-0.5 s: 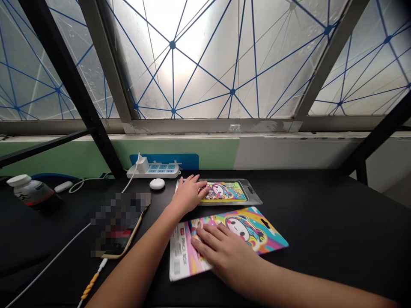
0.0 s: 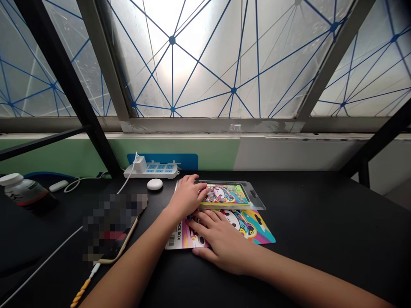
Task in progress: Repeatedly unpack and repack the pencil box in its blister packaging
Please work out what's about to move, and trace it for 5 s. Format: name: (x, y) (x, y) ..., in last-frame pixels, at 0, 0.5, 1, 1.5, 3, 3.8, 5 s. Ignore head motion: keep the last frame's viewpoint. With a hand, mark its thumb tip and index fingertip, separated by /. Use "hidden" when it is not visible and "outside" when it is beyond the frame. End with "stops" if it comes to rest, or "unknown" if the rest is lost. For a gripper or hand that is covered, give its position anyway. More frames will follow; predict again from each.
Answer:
colorful printed backing card: (217, 228) (222, 225) (221, 224) (213, 213) stops
green cartoon pencil box: (216, 193) (215, 192) (214, 192) (214, 191) (221, 206) (226, 242) (222, 229)
right hand: (193, 253)/(186, 224) (193, 249)/(186, 223) (189, 242)/(184, 218) (225, 191)/(225, 191) (257, 217)/(244, 203) (260, 225)/(251, 220) (256, 223)/(256, 231)

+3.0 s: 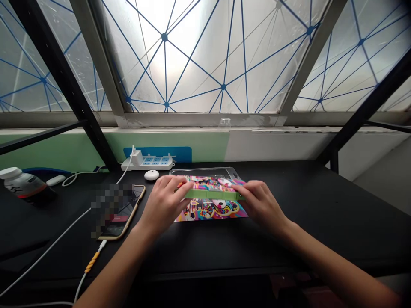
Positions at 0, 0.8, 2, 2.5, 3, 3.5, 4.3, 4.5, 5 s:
green cartoon pencil box: (211, 188) (215, 217) (212, 209) (209, 211) (208, 210) (206, 210) (209, 210) (208, 209) (210, 180)
left hand: (190, 195)/(194, 185) (184, 228)/(173, 193) (183, 215)/(179, 209) (186, 222)/(177, 201) (184, 225)/(175, 195) (170, 214)/(176, 199) unknown
right hand: (240, 196)/(230, 186) (242, 202)/(237, 200) (240, 202)/(241, 210) (229, 203)/(230, 197) (204, 200)/(204, 198) (209, 204)/(208, 201) (249, 216)/(241, 205) (246, 215)/(242, 197) (242, 193)/(242, 172)

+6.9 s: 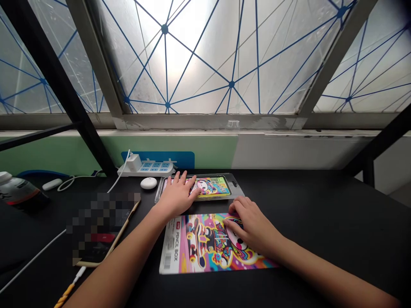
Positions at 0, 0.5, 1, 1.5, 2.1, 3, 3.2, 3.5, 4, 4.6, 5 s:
colorful printed backing card: (218, 242) (254, 221) (263, 212) (277, 211) (282, 211) (280, 213) (270, 211) (231, 208) (227, 207) (226, 205) (223, 202)
clear plastic blister tray: (201, 187) (196, 194) (190, 205) (194, 207) (193, 205) (226, 208) (218, 208) hidden hidden hidden hidden
green cartoon pencil box: (200, 187) (197, 193) (189, 203) (194, 205) (193, 205) (222, 207) (214, 206) hidden hidden hidden hidden
left hand: (200, 189)/(196, 176) (202, 190)/(197, 189) (208, 195)/(207, 189) (210, 198)/(209, 190) (210, 197)/(208, 188) (182, 168)/(186, 164) (186, 173)/(190, 164) (182, 173)/(190, 164) (190, 189)/(193, 173) (192, 183)/(192, 175) (187, 173)/(192, 177)
right hand: (226, 218)/(231, 217) (249, 199)/(262, 208) (244, 194)/(245, 196) (257, 196)/(260, 197) (261, 193)/(263, 195) (263, 204)/(260, 194) (256, 202)/(253, 192) (219, 200)/(223, 191) (237, 193)/(238, 188) (241, 193)/(246, 199) (242, 191)/(250, 190)

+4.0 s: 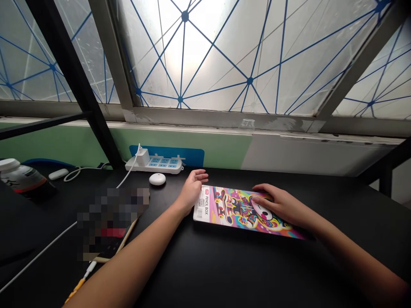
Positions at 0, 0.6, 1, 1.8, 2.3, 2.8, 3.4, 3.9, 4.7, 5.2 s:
colorful printed backing card: (245, 210) (243, 209) (241, 205) (219, 213) (224, 216) (226, 206) (235, 192) (237, 192) (231, 197) (233, 200)
clear plastic blister tray: hidden hidden hidden (219, 198) (225, 201) (226, 200) (235, 197) (237, 197) hidden hidden
green cartoon pencil box: hidden hidden hidden (219, 197) (225, 199) (226, 198) (235, 197) (237, 197) hidden hidden
left hand: (202, 188)/(205, 172) (203, 182)/(204, 174) (199, 172)/(204, 175) (204, 165)/(208, 175) (223, 215)/(222, 189) (221, 214)/(230, 187) (225, 208)/(240, 186) (238, 210)/(237, 182) (230, 211)/(224, 206) (233, 220)/(223, 185)
right hand: (252, 196)/(251, 190) (255, 196)/(259, 201) (258, 193)/(265, 193) (249, 215)/(249, 217) (249, 214)/(248, 207) (248, 213)/(247, 185) (255, 196)/(260, 184) (259, 195)/(261, 185) (249, 212)/(239, 204) (238, 228)/(227, 204)

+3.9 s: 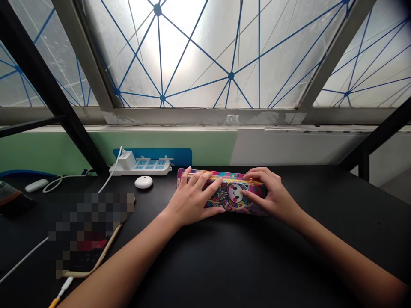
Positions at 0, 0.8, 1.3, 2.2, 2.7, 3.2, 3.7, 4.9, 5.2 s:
colorful printed backing card: (222, 189) (216, 194) (219, 197) (214, 194) (216, 196) (225, 198) (260, 201) (295, 202) (234, 241)
clear plastic blister tray: (222, 194) hidden hidden hidden hidden hidden (204, 205) (188, 199) (201, 196)
green cartoon pencil box: (222, 194) hidden hidden hidden hidden hidden (204, 200) (194, 189) (200, 187)
left hand: (223, 207)/(221, 179) (215, 209)/(210, 204) (219, 218)/(210, 183) (218, 220)/(211, 185) (204, 216)/(211, 184) (210, 221)/(209, 183) (214, 225)/(209, 185) (197, 193)/(197, 179) (203, 192)/(202, 180)
right hand: (243, 190)/(245, 179) (235, 208)/(225, 200) (224, 225)/(213, 202) (223, 228)/(222, 207) (197, 230)/(192, 199) (218, 230)/(206, 198) (261, 226)/(247, 201) (268, 203)/(242, 187) (190, 275)/(177, 248)

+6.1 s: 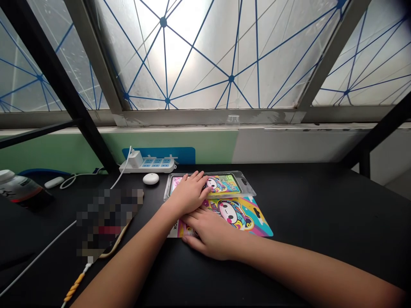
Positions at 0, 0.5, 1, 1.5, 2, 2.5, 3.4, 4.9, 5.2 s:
green cartoon pencil box: (207, 185) (207, 185) (207, 185) (208, 184) (207, 184) (208, 181) (213, 232) (221, 237) (218, 237)
left hand: (211, 187)/(209, 177) (211, 187)/(210, 177) (209, 187)/(209, 177) (209, 187)/(209, 177) (203, 183)/(203, 175) (196, 185)/(191, 168) (185, 245)/(191, 218) unknown
right hand: (185, 240)/(177, 223) (185, 241)/(177, 222) (209, 188)/(211, 193) (223, 190)/(223, 177) (224, 191)/(225, 176) (224, 190)/(227, 172) (254, 242)/(240, 235) (267, 218)/(252, 212) (269, 254)/(250, 217)

